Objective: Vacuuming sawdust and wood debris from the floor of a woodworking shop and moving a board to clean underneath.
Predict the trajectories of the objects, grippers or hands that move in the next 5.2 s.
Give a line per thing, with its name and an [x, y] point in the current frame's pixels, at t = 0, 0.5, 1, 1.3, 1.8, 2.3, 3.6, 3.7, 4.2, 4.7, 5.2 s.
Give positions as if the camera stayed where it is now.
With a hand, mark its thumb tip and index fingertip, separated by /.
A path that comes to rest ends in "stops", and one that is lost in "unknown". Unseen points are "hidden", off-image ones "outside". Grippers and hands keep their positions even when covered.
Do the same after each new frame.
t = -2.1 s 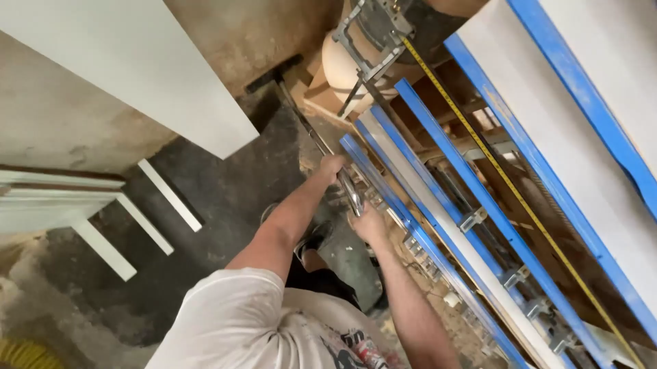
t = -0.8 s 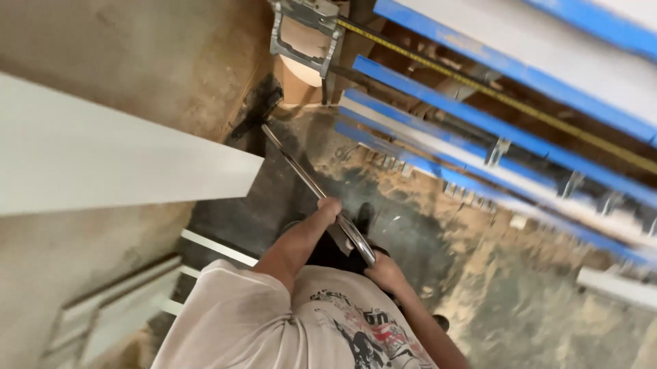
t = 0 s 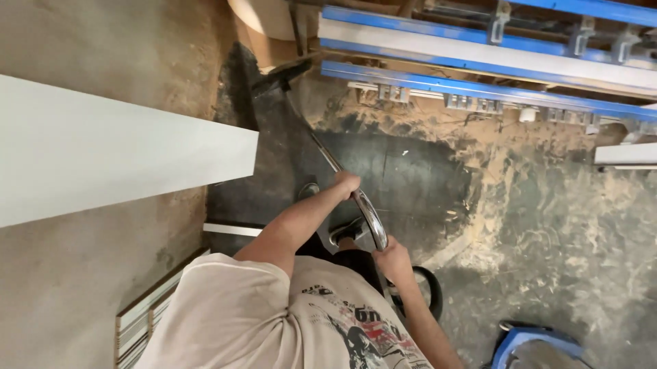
chrome vacuum wand with floor nozzle and hose: [332, 161] [376, 202] [402, 234] [384, 191] [373, 165] [385, 225] [439, 216] [455, 218] [561, 264] [548, 263] [441, 199]
left hand: [356, 181]/[357, 187] [389, 218]/[384, 219] [421, 264]/[413, 260] [390, 204]/[384, 203] [383, 180]/[373, 178] [401, 245]/[382, 237] [458, 226]/[453, 221] [475, 231]/[470, 226] [598, 288]/[596, 281] [578, 280]/[574, 275] [452, 202]/[453, 198]
right hand: [377, 253]/[381, 246] [424, 303]/[428, 292] [467, 348]/[465, 333] [426, 282]/[426, 275] [396, 255]/[396, 250] [420, 330]/[424, 324] [519, 285]/[516, 280] [536, 292]/[535, 285] outside [653, 332]/[647, 314] [510, 258]/[507, 248]

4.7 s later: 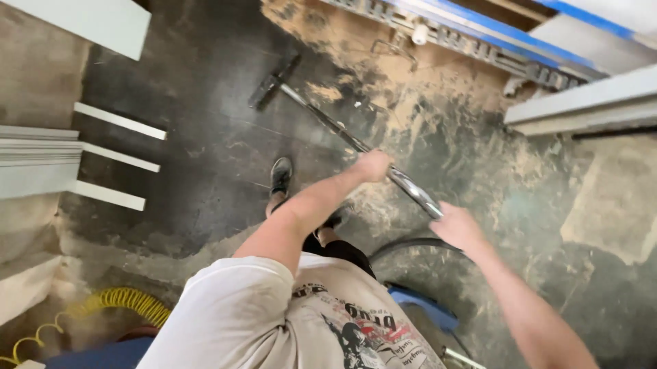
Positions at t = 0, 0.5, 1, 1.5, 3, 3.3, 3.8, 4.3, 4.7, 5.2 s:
chrome vacuum wand with floor nozzle and hose: [354, 142] [245, 41] [264, 72] [355, 149] [275, 156] [356, 178] [314, 191] [282, 200] [377, 195] [413, 215]
left hand: [390, 175]/[389, 172] [276, 65]/[281, 65] [290, 101]/[293, 98] [389, 179]/[390, 170] [305, 176]/[305, 167] [388, 207]/[389, 200] [348, 210]/[350, 207] [318, 212]/[317, 207] [420, 216]/[422, 212] [437, 252]/[439, 251]
right hand: [432, 223]/[438, 210] [297, 114]/[305, 111] [306, 152]/[314, 150] [423, 236]/[426, 231] [345, 218]/[349, 212] [434, 267]/[436, 263] [401, 259]/[404, 246] [371, 243]/[373, 237] [487, 268]/[492, 264] [483, 327]/[492, 334]

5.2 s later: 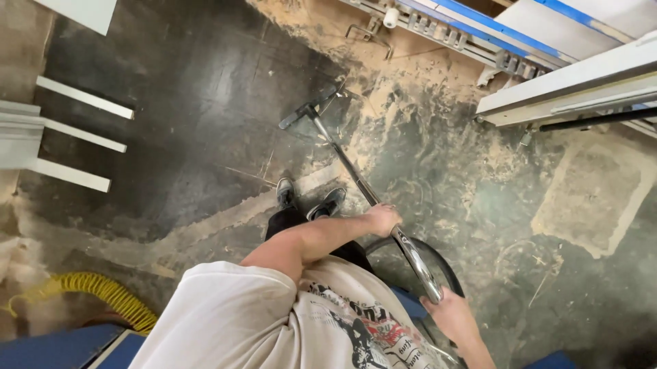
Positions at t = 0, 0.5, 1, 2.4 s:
chrome vacuum wand with floor nozzle and hose: [365, 191] [350, 180] [326, 141] [259, 121]
left hand: [391, 230]/[394, 230] [375, 218]/[376, 218] [348, 181]/[349, 175] [271, 165]/[277, 168]
right hand: [423, 299]/[432, 306] [408, 284]/[418, 290] [367, 235]/[376, 237] [258, 221]/[268, 230]

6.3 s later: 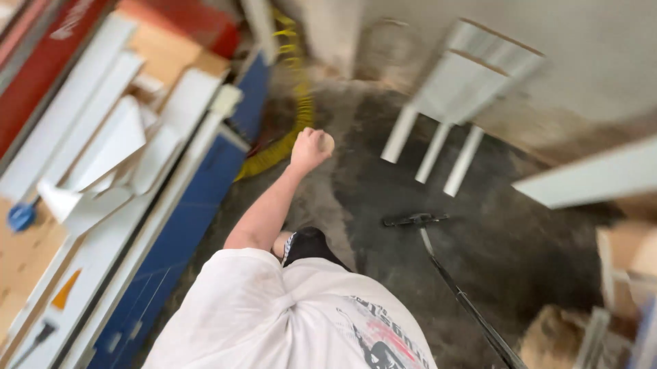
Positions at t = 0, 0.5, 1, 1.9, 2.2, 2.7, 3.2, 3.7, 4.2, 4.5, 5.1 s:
chrome vacuum wand with floor nozzle and hose: hidden hidden [266, 180] [486, 348] outside outside outside outside outside outside outside
small round wooden disc: [326, 144] [75, 105] [51, 100] hidden hidden hidden hidden hidden hidden hidden hidden
left hand: [326, 156]/[320, 135] [99, 112]/[82, 109] [248, 152]/[240, 160] [414, 343]/[416, 342] [450, 343]/[457, 349] outside outside outside outside outside outside

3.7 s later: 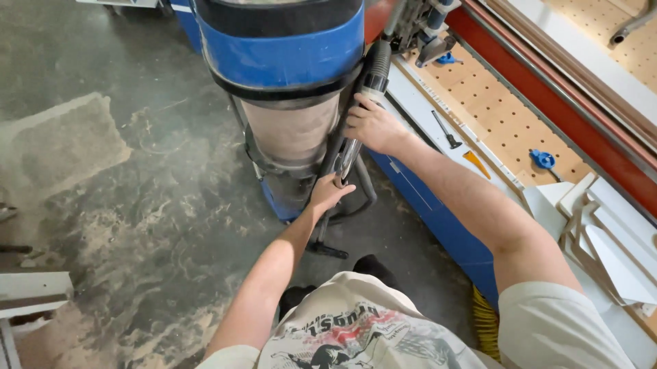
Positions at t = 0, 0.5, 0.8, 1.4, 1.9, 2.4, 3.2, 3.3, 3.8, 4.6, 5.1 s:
chrome vacuum wand with floor nozzle and hose: [341, 174] [381, 90] [389, 88] [401, 86] [382, 116] [390, 142] stops
left hand: [354, 192]/[338, 195] [362, 133]/[349, 135] [371, 126]/[361, 129] [380, 122]/[367, 121] [346, 169]/[329, 168] [360, 295]/[327, 303] outside outside outside unknown
right hand: [348, 133]/[349, 134] [372, 94]/[362, 79] outside outside [406, 53]/[403, 50] [324, 296]/[323, 328] outside outside outside unknown

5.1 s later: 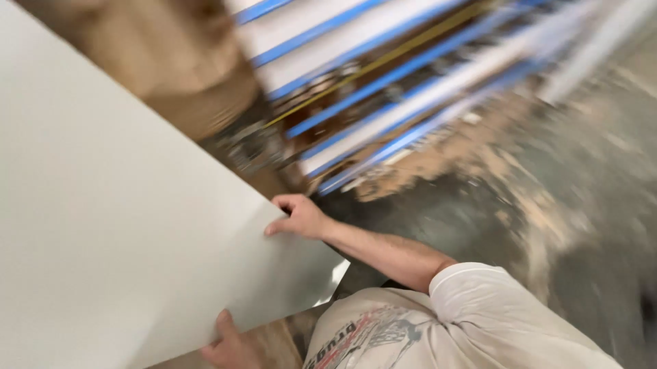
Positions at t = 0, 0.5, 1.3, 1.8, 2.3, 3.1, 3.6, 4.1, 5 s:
long white laminated board: [128, 215] outside outside outside outside outside outside outside outside
left hand: [224, 309]/[210, 315] [432, 191]/[424, 174] outside outside outside outside outside outside outside
right hand: [266, 231]/[280, 220] [563, 249]/[578, 252] outside outside outside outside outside outside outside

